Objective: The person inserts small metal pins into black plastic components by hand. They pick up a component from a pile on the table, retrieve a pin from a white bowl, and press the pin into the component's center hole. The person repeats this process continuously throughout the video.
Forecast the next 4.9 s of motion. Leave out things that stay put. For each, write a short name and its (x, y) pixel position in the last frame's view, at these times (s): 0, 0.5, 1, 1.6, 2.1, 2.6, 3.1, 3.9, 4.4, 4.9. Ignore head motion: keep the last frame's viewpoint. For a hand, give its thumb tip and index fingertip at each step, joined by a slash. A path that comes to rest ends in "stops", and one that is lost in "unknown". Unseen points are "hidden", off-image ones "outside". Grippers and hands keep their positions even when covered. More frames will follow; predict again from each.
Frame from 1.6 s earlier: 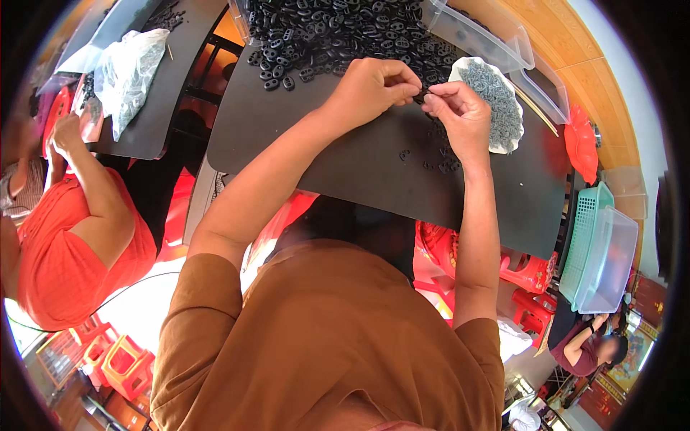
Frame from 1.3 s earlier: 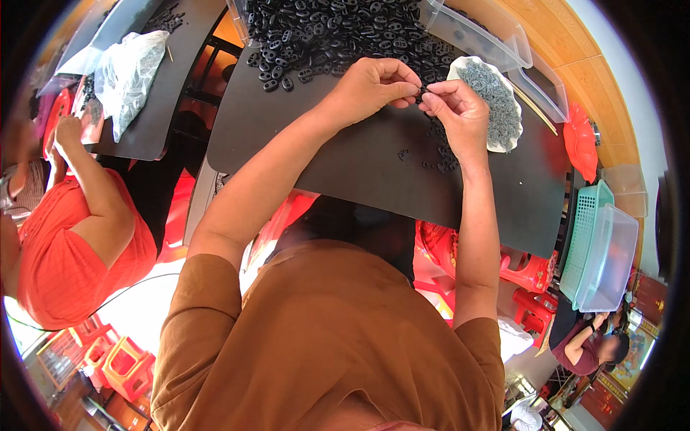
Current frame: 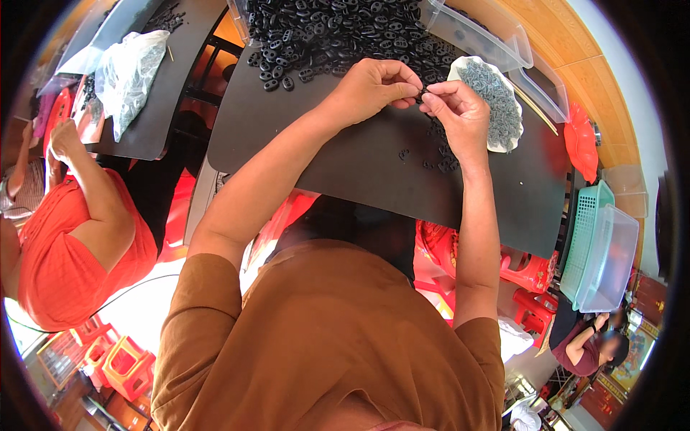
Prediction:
small black plastic insert: (422, 94) (417, 95) (425, 86) (394, 118) (386, 114) (385, 116) (383, 117) stops
black oval plastic housing: hidden hidden hidden hidden hidden hidden (340, 76) (375, 98) (383, 106) (382, 112)
left hand: (415, 89)/(417, 88) (412, 92)/(414, 91) (420, 83)/(419, 82) (384, 118)/(385, 111) (311, 78)/(310, 66) (322, 79)/(324, 70) (333, 76)/(341, 64) (369, 99)/(374, 91) (375, 107)/(379, 102) (374, 111)/(377, 105)
right hand: (426, 95)/(427, 91) (419, 95)/(422, 93) (430, 87)/(432, 85) (398, 119)/(400, 115) (393, 116)/(397, 113) (393, 116)/(397, 114) (391, 115)/(395, 114) (388, 118)/(395, 111) stops

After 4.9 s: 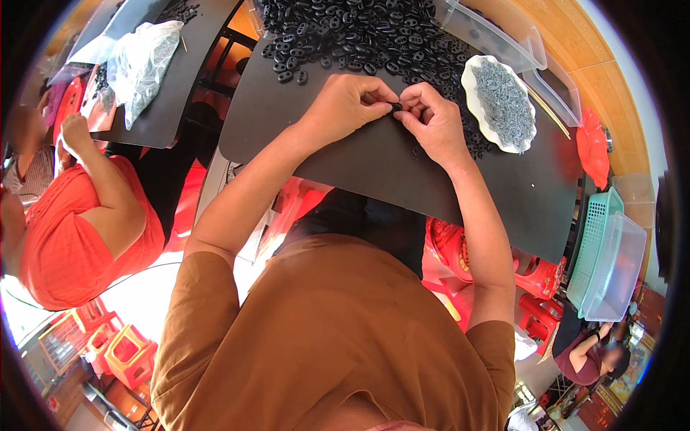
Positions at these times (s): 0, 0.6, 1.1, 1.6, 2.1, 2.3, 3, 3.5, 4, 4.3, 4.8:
left hand: (387, 106)/(391, 100) (385, 107)/(390, 99) (385, 108)/(390, 101) (386, 109)/(390, 103) (386, 107)/(389, 104) (385, 96)/(391, 90) (340, 88)/(343, 75) (397, 111)/(400, 105) (374, 122)/(391, 102) (335, 92)/(345, 70) (338, 90)/(349, 73)
right hand: (399, 116)/(405, 102) (400, 116)/(405, 103) (401, 115)/(404, 107) (401, 113)/(404, 111) (399, 114)/(402, 113) (408, 106)/(409, 97) (469, 42)/(470, 29) (487, 96)/(487, 86) (489, 99)/(493, 99) (491, 95)/(497, 98) (501, 95)/(504, 94)

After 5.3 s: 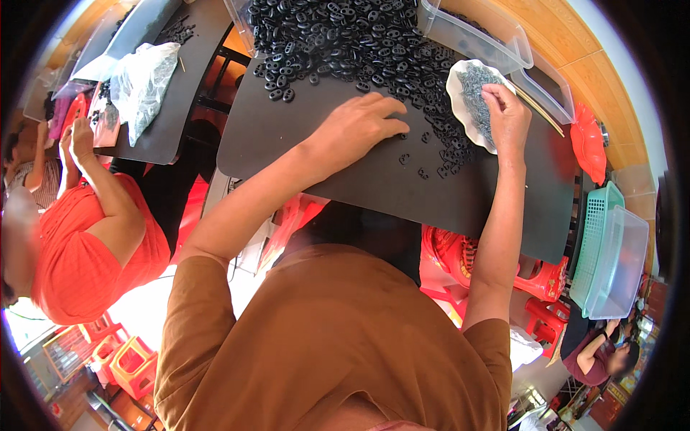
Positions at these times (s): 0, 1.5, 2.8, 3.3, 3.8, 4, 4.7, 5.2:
small black plastic insert: (402, 136) (406, 105) (404, 106) (405, 99) (399, 118) (395, 123) (402, 111) (403, 109)
black oval plastic housing: hidden hidden hidden hidden (384, 105) (385, 105) (399, 96) (399, 100)
small metal pin: (482, 88) (410, 105) (406, 106) hidden hidden hidden hidden hidden
left hand: (387, 131)/(402, 126) (400, 111)/(398, 100) (399, 110)/(396, 105) (401, 102)/(397, 99) (350, 104)/(355, 95) (380, 102)/(386, 92) (393, 98)/(399, 91) (397, 101)/(401, 93)
right hand: (485, 92)/(487, 87) (414, 106)/(415, 104) (410, 109)/(412, 107) (408, 102)/(412, 90) (401, 125)/(403, 115) (402, 125)/(404, 118) (408, 115)/(409, 107) (408, 109)/(408, 104)

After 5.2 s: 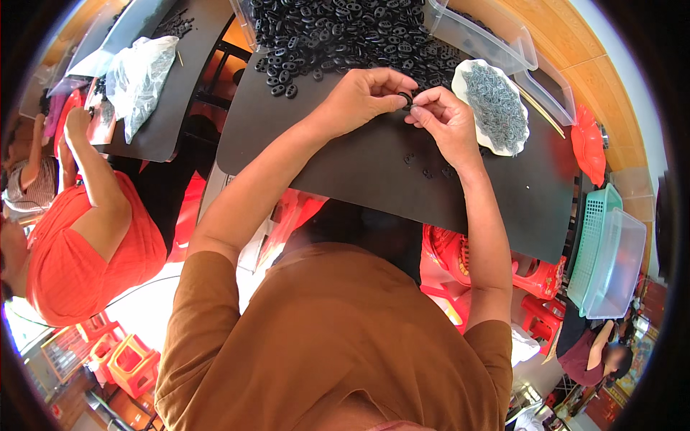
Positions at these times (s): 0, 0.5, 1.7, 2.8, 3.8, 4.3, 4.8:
black oval plastic housing: (405, 98) (404, 99) hidden (403, 108) stops
left hand: (404, 100)/(407, 92) (399, 101)/(401, 94) (392, 94)/(395, 86) (397, 107)/(400, 100) (391, 113)/(394, 108) stops
right hand: (414, 108)/(414, 103) (413, 110)/(413, 103) (408, 113)/(413, 104) (406, 116)/(413, 104) (405, 120)/(408, 112) (406, 116)/(409, 113) (408, 115)/(410, 115)

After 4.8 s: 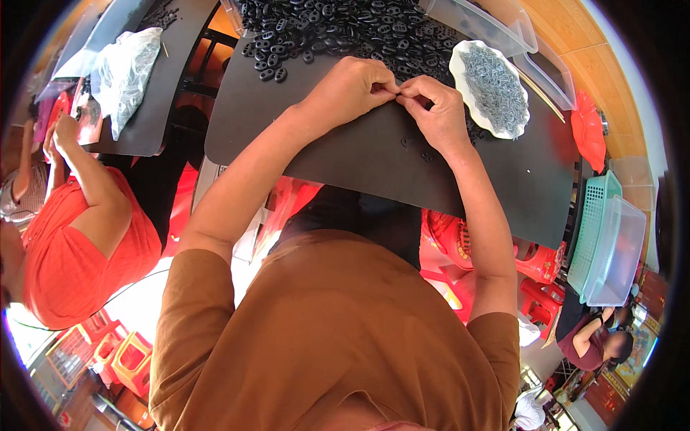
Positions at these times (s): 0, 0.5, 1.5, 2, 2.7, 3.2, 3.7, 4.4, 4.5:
left hand: (391, 92)/(391, 88) (391, 92)/(393, 87) (416, 121)/(459, 86) (422, 130)/(469, 110) (420, 124)/(469, 116) (417, 128)/(469, 129) (419, 119)/(473, 112) stops
right hand: (404, 96)/(406, 96) (403, 98)/(406, 97) (460, 28)/(464, 17) (444, 28)/(450, 15) (443, 28)/(446, 17) (458, 27)/(461, 19) (460, 28)/(467, 17) (444, 23)/(446, 15) (445, 24)/(448, 15)

